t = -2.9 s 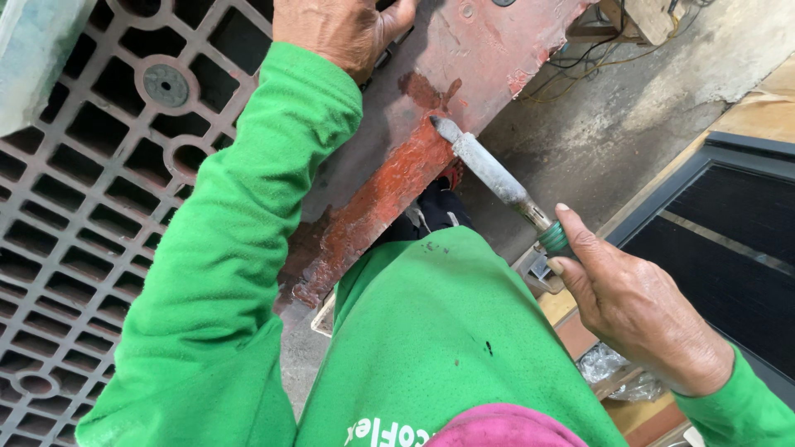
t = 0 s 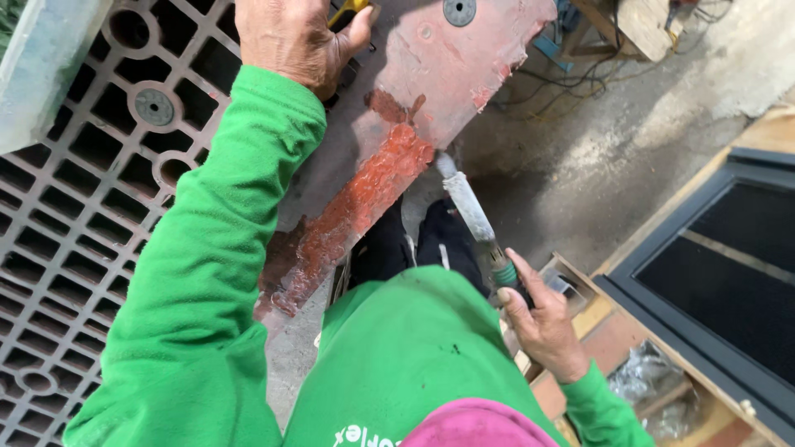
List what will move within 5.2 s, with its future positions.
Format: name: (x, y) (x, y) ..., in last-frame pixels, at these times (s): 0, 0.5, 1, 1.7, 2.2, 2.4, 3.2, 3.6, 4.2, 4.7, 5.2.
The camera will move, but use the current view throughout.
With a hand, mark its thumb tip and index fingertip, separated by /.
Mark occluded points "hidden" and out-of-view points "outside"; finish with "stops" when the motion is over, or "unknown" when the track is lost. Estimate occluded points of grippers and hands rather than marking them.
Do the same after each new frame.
soldering iron with green handle: (476, 221) (484, 223) (460, 211) (464, 213) (465, 217) (464, 217) (459, 224) (452, 224) (448, 216) (448, 217) (447, 209)
yellow-handled pliers with red plastic strip: hidden (360, 94) (409, 90) (338, 266) (392, 287) (396, 269) (382, 259) stops
right hand: (503, 293)/(508, 254) (497, 280)/(498, 247) (467, 250)/(470, 224) (459, 252)/(465, 222) (467, 254)/(471, 225) (467, 252)/(472, 225) (461, 262)/(465, 234) (452, 255)/(465, 233) (446, 250)/(459, 225) (446, 251)/(459, 227) (446, 238)/(458, 217)

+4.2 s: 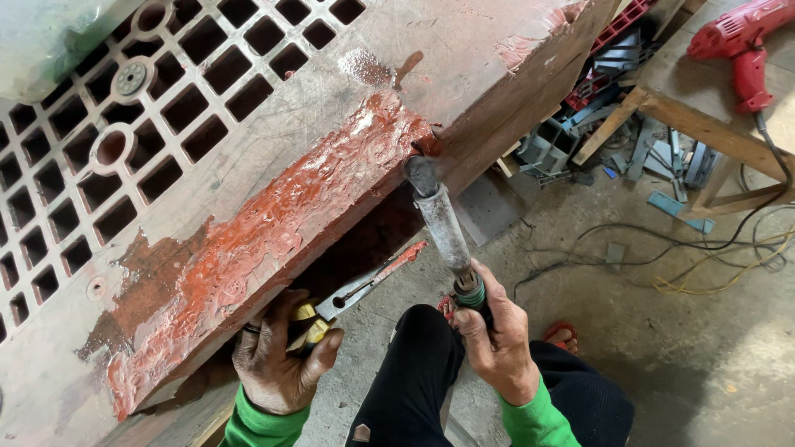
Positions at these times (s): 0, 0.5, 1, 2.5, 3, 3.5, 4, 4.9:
soldering iron with green handle: (448, 242) (449, 242) (451, 240) (536, 238) (533, 259) (449, 253) (452, 250) (572, 228)
yellow-handled pliers with red plastic strip: (334, 305) (336, 306) (337, 308) (323, 313) (329, 317) (331, 315) (329, 312) (319, 295)
left hand: (341, 330)/(299, 292) (342, 329)/(300, 294) (344, 333)/(302, 296) (331, 339)/(292, 300) (339, 339)/(300, 301) (343, 336)/(304, 301) (340, 334)/(301, 297) (323, 324)/(279, 276)
right hand: (458, 309)/(472, 261) (458, 311)/(472, 262) (460, 297)/(472, 256) (662, 284)/(617, 252) (531, 328)/(555, 280) (471, 329)/(467, 279) (475, 327)/(477, 275) (663, 340)/(668, 277)

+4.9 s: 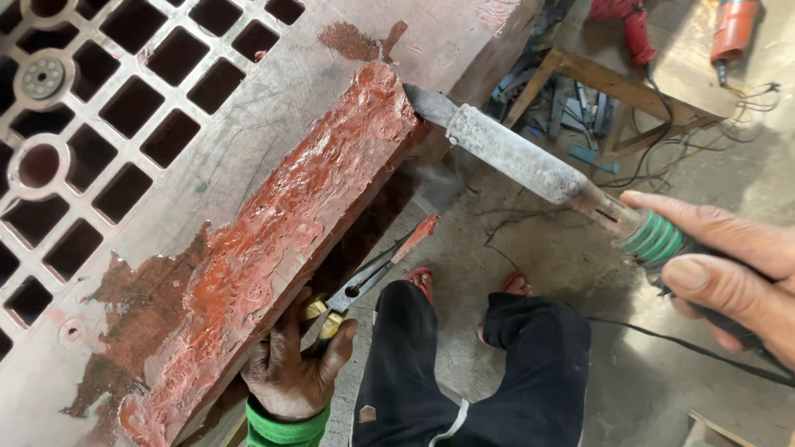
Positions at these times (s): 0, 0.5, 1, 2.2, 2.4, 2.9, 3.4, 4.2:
soldering iron with green handle: (565, 186) (603, 152) (610, 163) (479, 226) (482, 219) (467, 221) (451, 232) (450, 237)
yellow-handled pliers with red plastic strip: (343, 299) (340, 290) (343, 291) (352, 310) stops
left hand: (353, 328)/(296, 290) (350, 324)/(293, 279) (355, 326)/(293, 284) (369, 334)/(320, 308) (368, 331)/(314, 303) (370, 328)/(316, 302) (374, 329)/(317, 303) (376, 329)/(321, 303)
right hand: (667, 264)/(653, 212) (747, 220)/(688, 170) (717, 252)/(686, 190) (505, 284)/(519, 236) (514, 283)/(527, 235) (497, 283)/(487, 239) (484, 290)/(477, 246) (483, 291)/(483, 246)

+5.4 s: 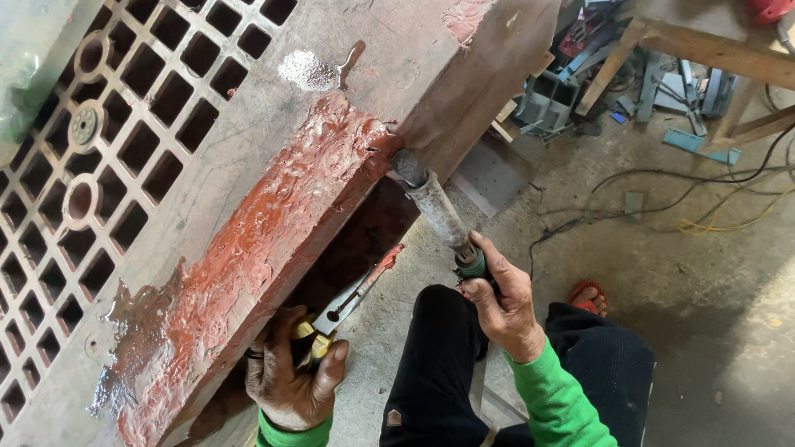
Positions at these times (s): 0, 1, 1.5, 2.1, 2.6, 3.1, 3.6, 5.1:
soldering iron with green handle: (448, 226) (451, 227) (445, 242) (446, 240) (447, 224) (440, 241) (444, 233) (446, 244)
right hand: (465, 281)/(473, 235) (480, 298)/(476, 245) (477, 304)/(473, 251) (465, 292)/(477, 247) (469, 289)/(476, 241) (460, 298)/(469, 251) (472, 304)/(472, 253) (479, 319)/(491, 264)

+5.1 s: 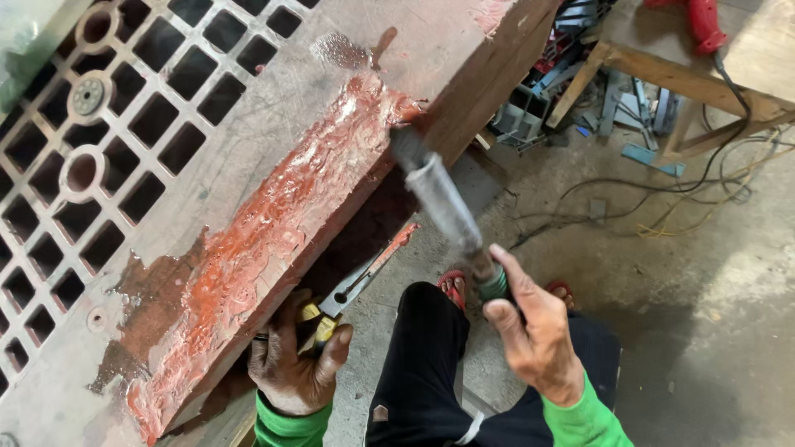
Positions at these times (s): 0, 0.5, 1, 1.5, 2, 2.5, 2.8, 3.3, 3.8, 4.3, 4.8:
soldering iron with green handle: (457, 226) (438, 239) (448, 229) (452, 225) (459, 214) (462, 208) (457, 213) (448, 226) (440, 233) (461, 210) (505, 220)
yellow-handled pliers with red plastic strip: (335, 303) (345, 297) (349, 295) (349, 296) (350, 295) (351, 292) (353, 293) (350, 293) (349, 293) (346, 294) (338, 293)
left hand: (349, 322)/(303, 293) (361, 314)/(312, 284) (365, 313)/(315, 285) (366, 313)/(317, 285) (366, 313)/(317, 284) (369, 312)/(319, 281) (371, 311)/(320, 283) (369, 312)/(320, 284) (366, 311)/(317, 283) (363, 316)/(314, 286) (353, 318)/(303, 287)
right hand: (490, 294)/(499, 245) (466, 299)/(474, 255) (474, 287)/(483, 242) (472, 282)/(488, 239) (475, 278)/(487, 233) (482, 277)/(484, 232) (481, 280)/(476, 235) (475, 288)/(472, 243) (470, 294)/(474, 247) (478, 278)/(489, 234) (559, 269)/(567, 238)

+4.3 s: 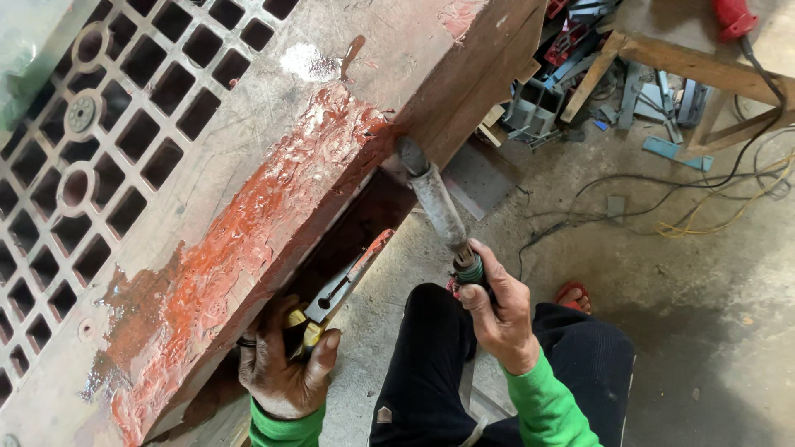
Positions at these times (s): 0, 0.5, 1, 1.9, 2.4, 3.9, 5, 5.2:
soldering iron with green handle: (445, 219) (483, 233) (502, 208) outside (376, 55) (363, 80) (346, 117) (251, 75)
yellow-handled pliers with red plastic strip: (320, 307) (312, 306) (304, 310) (160, 169) (28, 114) (37, 132) (70, 140) (41, 146)
left hand: (337, 330)/(290, 299) (325, 332)/(277, 300) (314, 348)/(248, 307) (157, 205)/(134, 193) (18, 146)/outside (41, 156)/(18, 163) (63, 166)/(51, 176) (39, 179)/(13, 183)
right hand: (462, 289)/(473, 244) (541, 284)/(542, 255) (599, 253)/(573, 220) outside (487, 58)/(453, 19) (455, 77)/(449, 59) (421, 138)/(415, 93) (313, 95)/(292, 28)

